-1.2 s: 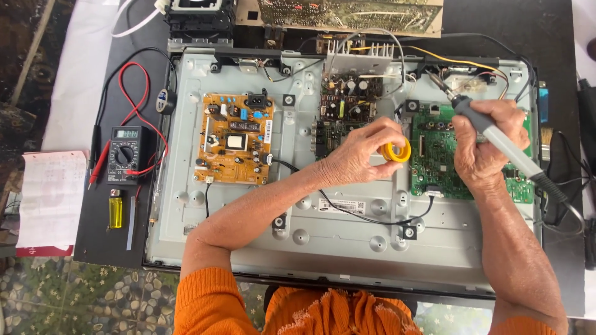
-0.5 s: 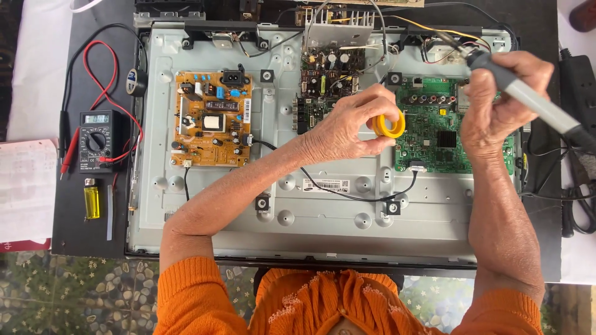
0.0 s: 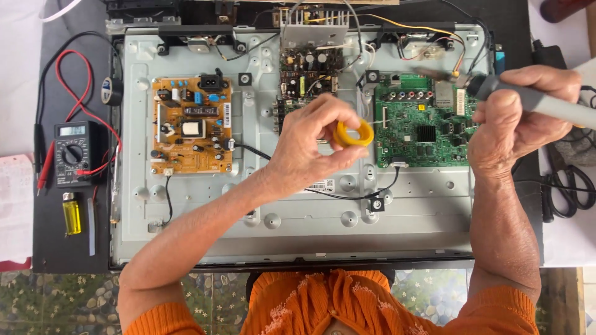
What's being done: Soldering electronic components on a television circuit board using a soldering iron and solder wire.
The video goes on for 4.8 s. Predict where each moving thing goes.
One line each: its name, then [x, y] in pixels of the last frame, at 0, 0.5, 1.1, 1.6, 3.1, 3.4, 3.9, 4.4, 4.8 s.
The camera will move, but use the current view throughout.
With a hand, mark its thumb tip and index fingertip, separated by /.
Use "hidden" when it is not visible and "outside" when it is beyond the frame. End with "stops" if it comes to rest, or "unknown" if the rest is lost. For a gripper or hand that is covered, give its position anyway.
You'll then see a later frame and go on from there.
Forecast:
grey soldering iron: [533, 100] [496, 111] [326, 93] [286, 96] [287, 93] [283, 94] [281, 95] [278, 100] [279, 101]
yellow solder wire spool: [353, 133] [280, 134] [196, 148] [199, 143] [202, 144] [206, 145] [210, 146] [214, 149] [220, 149]
left hand: [366, 144]/[355, 129] [296, 147]/[282, 125] [213, 151]/[184, 138] [213, 150]/[186, 127] [216, 147]/[185, 130] [222, 147]/[191, 130] [226, 148]/[195, 133] [231, 149]/[198, 134] [237, 148]/[205, 136]
right hand: [507, 93]/[514, 74] [457, 111]/[457, 94] [289, 111]/[285, 88] [251, 105]/[245, 88] [251, 99]/[248, 82] [247, 98]/[244, 83] [246, 102]/[243, 86] [244, 109]/[240, 91] [245, 109]/[241, 92]

